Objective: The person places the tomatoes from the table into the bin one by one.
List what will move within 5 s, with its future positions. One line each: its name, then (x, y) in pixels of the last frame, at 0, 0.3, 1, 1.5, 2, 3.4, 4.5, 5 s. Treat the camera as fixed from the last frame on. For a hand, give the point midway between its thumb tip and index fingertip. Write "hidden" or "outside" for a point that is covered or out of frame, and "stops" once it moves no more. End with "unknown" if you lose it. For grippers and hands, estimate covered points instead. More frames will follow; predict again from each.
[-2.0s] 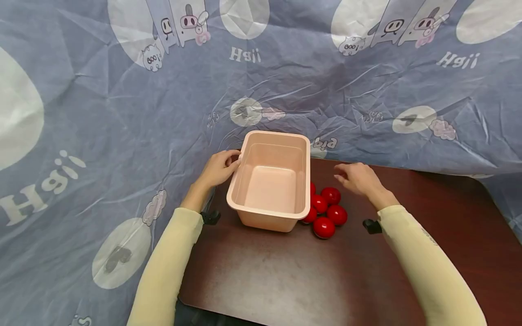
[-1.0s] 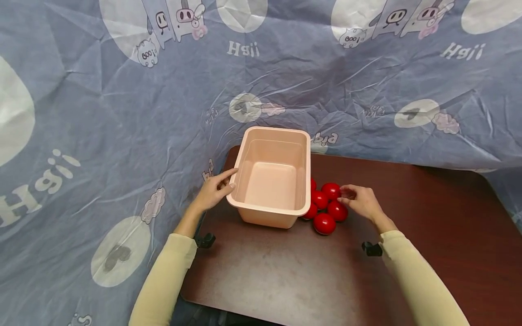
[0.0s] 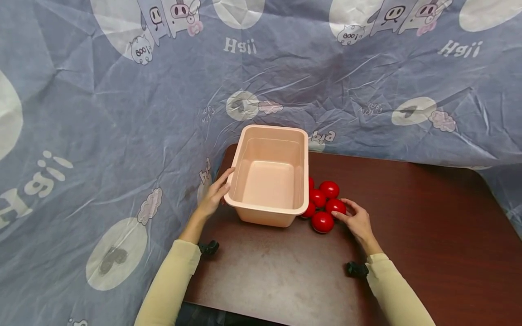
red tomato: (335, 208) (338, 207) (335, 193) (329, 186) (322, 175) (256, 204) stops
right hand: (343, 206) (347, 204) (345, 190) (339, 181) (332, 172) (305, 170) (325, 181) (333, 191)

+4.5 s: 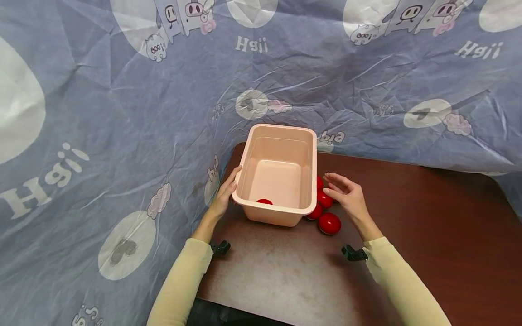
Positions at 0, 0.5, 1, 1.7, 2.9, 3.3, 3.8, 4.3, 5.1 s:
red tomato: (329, 224) (329, 224) (329, 224) (329, 223) (331, 213) (333, 201) (333, 186) (320, 177) (310, 175)
right hand: (333, 182) (342, 192) (345, 208) (338, 223) (344, 212) (346, 198) (345, 184) (333, 175) (322, 171)

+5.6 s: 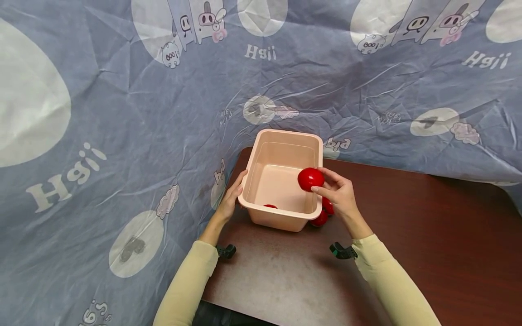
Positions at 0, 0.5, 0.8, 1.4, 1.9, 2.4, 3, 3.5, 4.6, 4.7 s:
red tomato: (311, 179) (306, 181) (300, 191) (286, 204) stops
right hand: (322, 177) (317, 178) (318, 179) (330, 181) (341, 187) (338, 195) (337, 199) (335, 203) (339, 199) (340, 197)

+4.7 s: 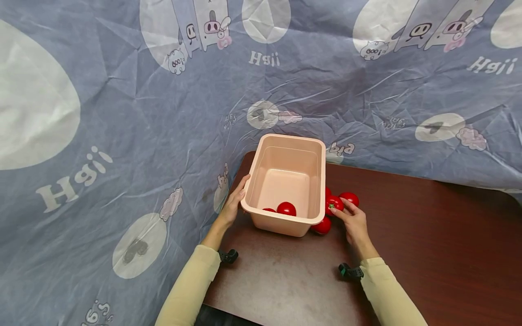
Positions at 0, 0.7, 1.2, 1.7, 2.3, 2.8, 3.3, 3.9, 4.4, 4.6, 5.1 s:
red tomato: (334, 205) (338, 191) (340, 182) (338, 175) (327, 171) (319, 171) (272, 182) stops
right hand: (343, 202) (349, 187) (351, 179) (350, 172) (339, 168) (331, 168) (333, 169) (340, 174) (340, 179) (347, 182) (357, 189)

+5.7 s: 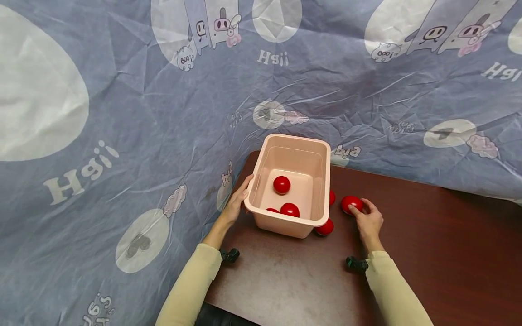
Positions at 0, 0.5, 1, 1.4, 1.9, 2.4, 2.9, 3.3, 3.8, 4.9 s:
red tomato: (352, 205) (351, 205) (352, 205) (352, 201) (352, 193) (345, 185) (338, 179) (334, 178) (324, 176) (292, 195)
right hand: (362, 201) (361, 203) (362, 203) (362, 199) (362, 191) (356, 184) (351, 178) (346, 177) (336, 176) (343, 181)

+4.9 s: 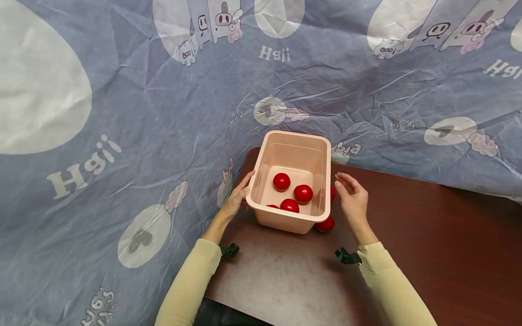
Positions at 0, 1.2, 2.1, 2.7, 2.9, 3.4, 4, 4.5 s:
red tomato: (333, 193) (333, 193) (333, 193) (335, 186) (336, 184) (339, 174) (343, 162) (333, 158)
right hand: (345, 178) (338, 190) (336, 193) (341, 186) (342, 183) (348, 174) (352, 161) (343, 157)

